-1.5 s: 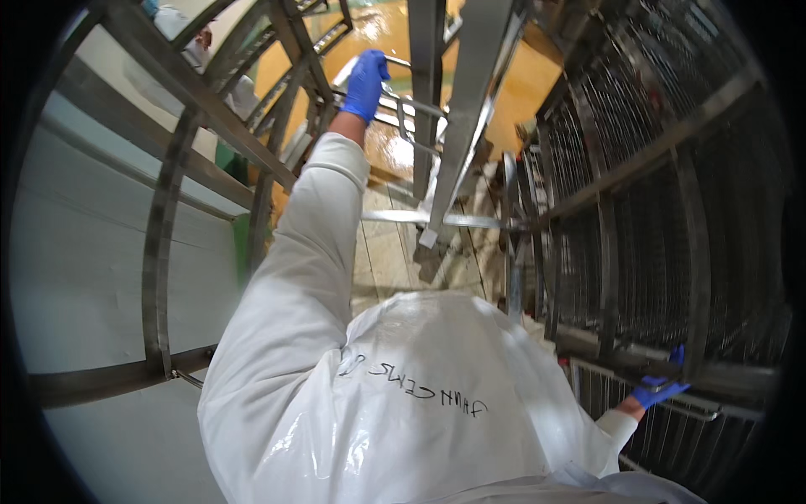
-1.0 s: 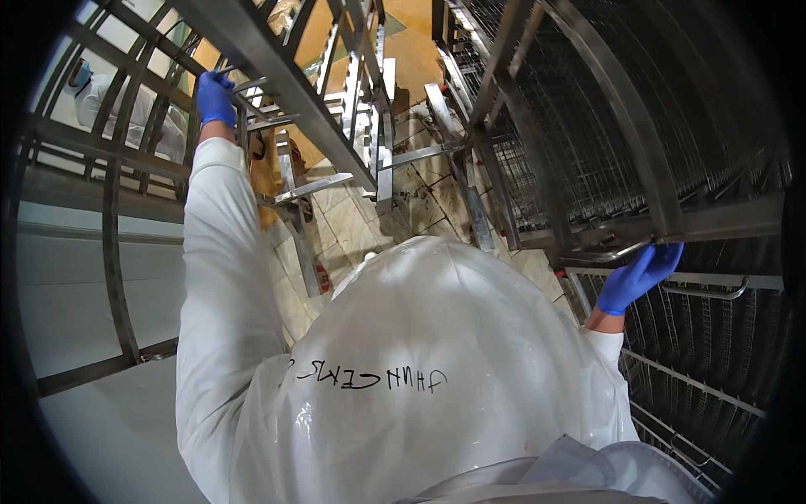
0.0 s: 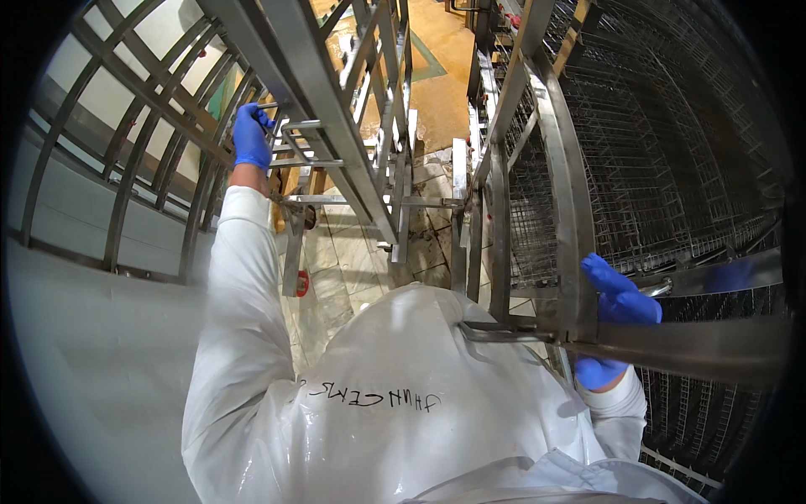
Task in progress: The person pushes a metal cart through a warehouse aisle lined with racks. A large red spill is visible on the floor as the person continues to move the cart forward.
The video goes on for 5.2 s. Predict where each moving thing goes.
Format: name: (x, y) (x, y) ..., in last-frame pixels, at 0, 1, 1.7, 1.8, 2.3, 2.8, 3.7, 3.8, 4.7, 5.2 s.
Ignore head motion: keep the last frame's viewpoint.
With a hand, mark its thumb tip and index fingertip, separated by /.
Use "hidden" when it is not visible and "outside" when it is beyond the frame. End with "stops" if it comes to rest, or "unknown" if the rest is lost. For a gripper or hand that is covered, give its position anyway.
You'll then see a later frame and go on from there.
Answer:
nested stainless steel rack carts: (378, 199) (356, 184) (336, 174) (339, 170) (305, 164) (319, 156) (296, 157) (296, 153) (301, 152) (284, 166)
left hand: (252, 105)/(259, 105) (303, 99)/(309, 101) (306, 94)/(313, 98) (310, 88)/(319, 90) (226, 178)/(204, 152) (158, 204)/(150, 207) (170, 151)/(165, 158) (162, 147)/(156, 155) (160, 157)/(153, 165) (155, 172)/(153, 180)
right hand: (572, 371)/(625, 287) (438, 288)/(468, 266) (594, 264)/(656, 226) (621, 230)/(672, 203) (507, 205)/(535, 161) (470, 130)/(506, 77) (544, 62)/(563, 45) (543, 53)/(552, 49) (550, 62)/(565, 63) (539, 73)/(560, 59)

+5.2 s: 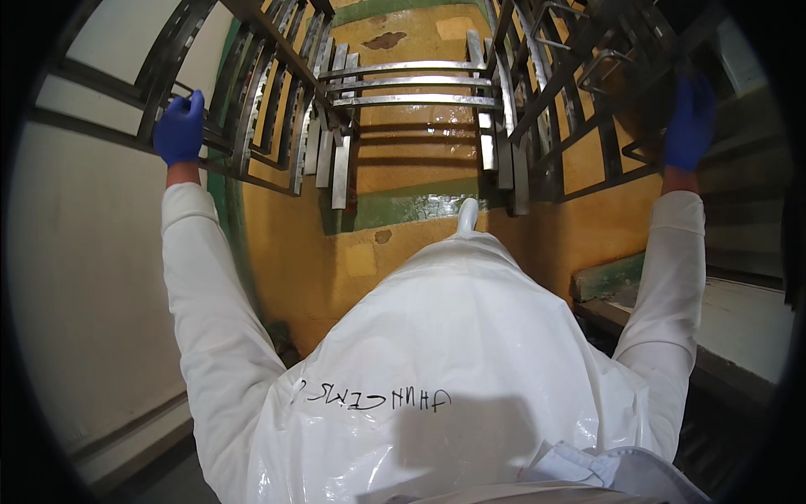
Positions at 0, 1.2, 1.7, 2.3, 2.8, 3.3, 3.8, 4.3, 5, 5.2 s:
nested stainless steel rack carts: (409, 88) (407, 104) (413, 96) (422, 85) (395, 83) (399, 83) (378, 62) (375, 72) (401, 78) (389, 75)
left hand: (200, 96)/(193, 108) (193, 80)/(180, 88) unknown
right hand: (681, 79)/(692, 72) (683, 35)/(686, 32) unknown

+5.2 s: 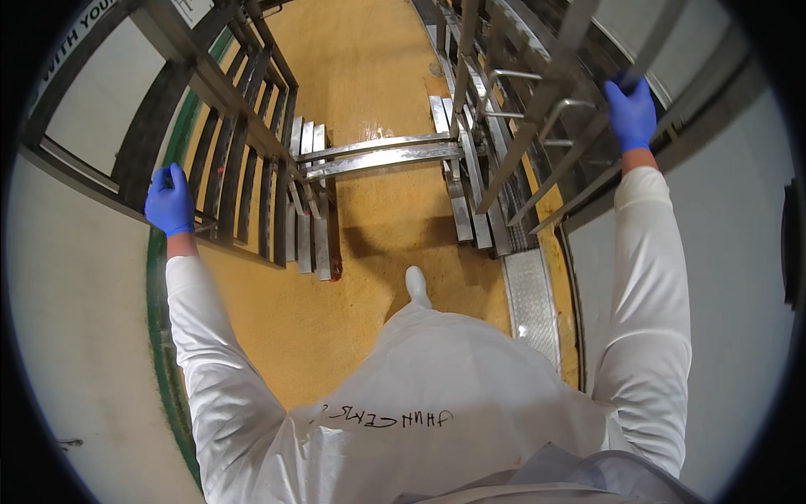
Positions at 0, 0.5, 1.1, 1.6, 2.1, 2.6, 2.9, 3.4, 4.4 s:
nested stainless steel rack carts: (380, 155) (364, 156) (408, 147) (378, 161) (407, 160) (395, 163) (352, 173) (375, 169) (348, 168)

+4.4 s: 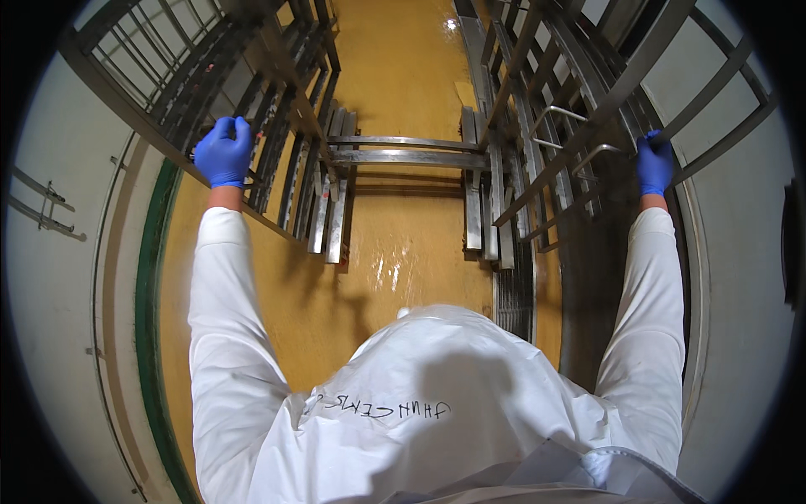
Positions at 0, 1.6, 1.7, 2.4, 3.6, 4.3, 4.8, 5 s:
nested stainless steel rack carts: (408, 154) (381, 150) (386, 151) (434, 147) (438, 146) (340, 155) (394, 152) (432, 137)
left hand: (239, 119)/(235, 125) (223, 116)/(223, 122) (222, 116)/(222, 122) (218, 116)/(215, 124) (215, 127)/(212, 135) (210, 126)/(208, 131) (212, 125)/(209, 129) (209, 117)/(207, 125)
right hand: (640, 135)/(650, 133) (645, 133)/(655, 133) (644, 131)/(654, 131) (639, 131)/(651, 133) (644, 137)/(656, 137) (638, 151)/(646, 151) (641, 136)/(650, 133) (644, 134)/(655, 132)

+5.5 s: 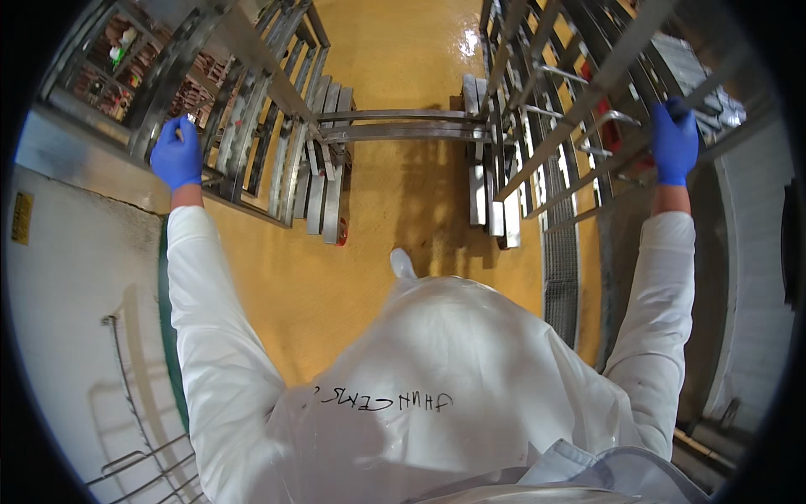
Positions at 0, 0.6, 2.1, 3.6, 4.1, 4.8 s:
nested stainless steel rack carts: (403, 127) (314, 135) (325, 168) (497, 349) (502, 352) (495, 308)
left hand: (186, 117)/(183, 122) (174, 126)/(175, 131) (179, 137)/(180, 140) (290, 268)/(278, 262) (314, 288)/(302, 282) (292, 226)/(279, 221)
right hand: (657, 102)/(666, 103) (662, 112)/(669, 112) (638, 117)/(649, 116) (678, 326)/(690, 314) (659, 335)/(676, 316) (666, 280)/(675, 271)

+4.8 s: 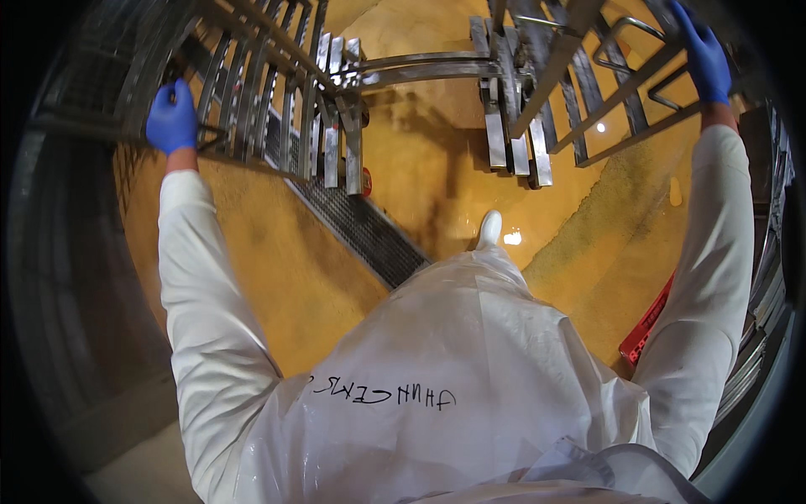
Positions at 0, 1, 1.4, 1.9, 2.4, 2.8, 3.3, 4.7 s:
nested stainless steel rack carts: (418, 69) (212, 52) outside (272, 49) (206, 78) (356, 79) (226, 73) (169, 110)
left hand: (181, 80)/(177, 87) (108, 101)/(111, 108) (123, 58)/(124, 67) (118, 87)/(121, 94) (109, 120)/(110, 128) (127, 143)/(128, 148) (112, 112)/(113, 117) (90, 125)/(93, 130)

